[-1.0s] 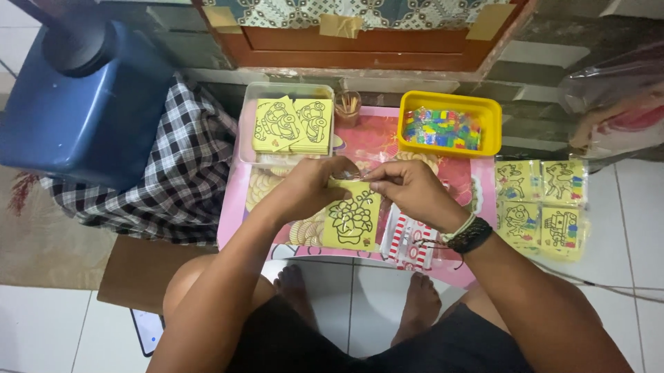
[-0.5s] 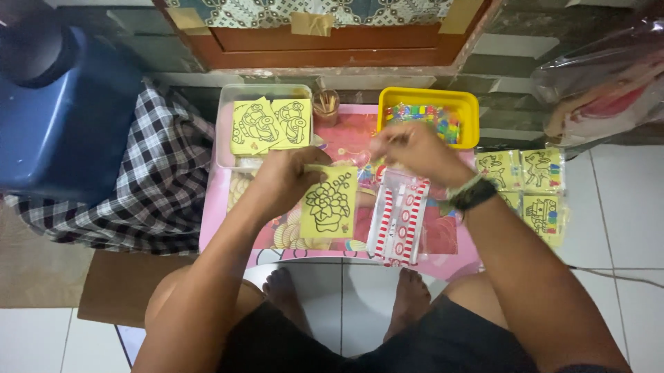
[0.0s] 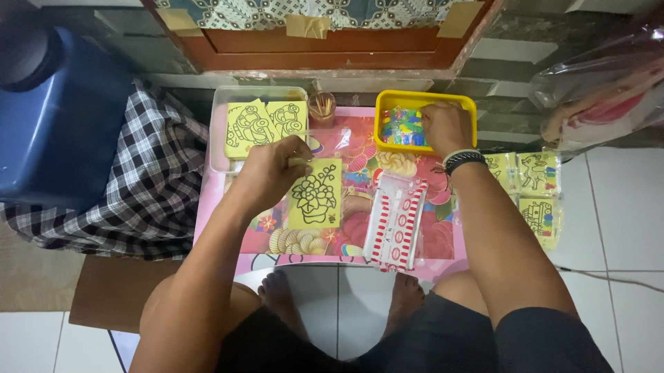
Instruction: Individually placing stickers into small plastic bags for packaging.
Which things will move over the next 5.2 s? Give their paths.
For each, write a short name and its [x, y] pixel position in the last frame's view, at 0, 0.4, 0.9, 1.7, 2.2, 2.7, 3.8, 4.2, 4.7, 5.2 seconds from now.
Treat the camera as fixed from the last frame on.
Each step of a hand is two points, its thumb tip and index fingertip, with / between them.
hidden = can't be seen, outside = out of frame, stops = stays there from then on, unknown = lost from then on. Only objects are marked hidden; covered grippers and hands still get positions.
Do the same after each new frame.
yellow flower sticker card in clear plastic bag: [315, 193] [313, 194] [328, 206] [331, 207] [327, 212] [326, 198] [325, 126] [326, 131] [339, 134] [332, 136]
small strip of multicolored packets: hidden [423, 99] [355, 160] [345, 186] [339, 200] [338, 196] [339, 147] [335, 150] [345, 157] hidden
left hand: [304, 174]/[310, 159] [304, 173]/[308, 157] [324, 186]/[330, 176] [330, 194]/[337, 185] [332, 188]/[333, 179] [343, 173]/[336, 140] [325, 155]/[305, 120] [321, 156]/[304, 119] [351, 187]/[303, 98] [336, 166]/[313, 108]
right hand: [426, 118]/[422, 116] [437, 104]/[435, 103] [372, 156]/[365, 151] [355, 178]/[353, 171] [355, 179]/[349, 179] [345, 172]/[354, 170] [366, 145]/[357, 141] [368, 149]/[360, 144] [358, 135]/[365, 135] [362, 139]/[367, 141]

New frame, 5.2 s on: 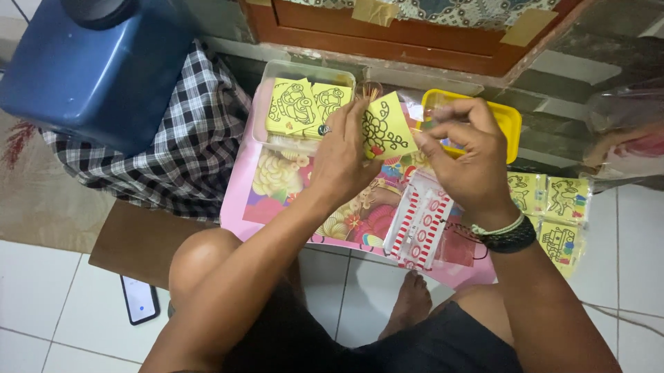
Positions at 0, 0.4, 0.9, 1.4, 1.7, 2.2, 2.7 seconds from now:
yellow flower sticker card in clear plastic bag: [382, 128] [379, 126] [380, 129] [384, 148] [373, 135] [366, 132] [303, 84]
left hand: [374, 160]/[365, 98] [359, 148]/[362, 93] [369, 162]/[372, 100] [381, 184]/[380, 108] [372, 168]/[369, 108] [361, 163]/[354, 112] [311, 117]/[287, 68]
right hand: [416, 136]/[420, 139] [411, 131]/[415, 128] [398, 146]/[402, 146] [396, 151]/[397, 158] [394, 157]/[400, 142] [400, 156]/[395, 123] [410, 110]/[403, 104]

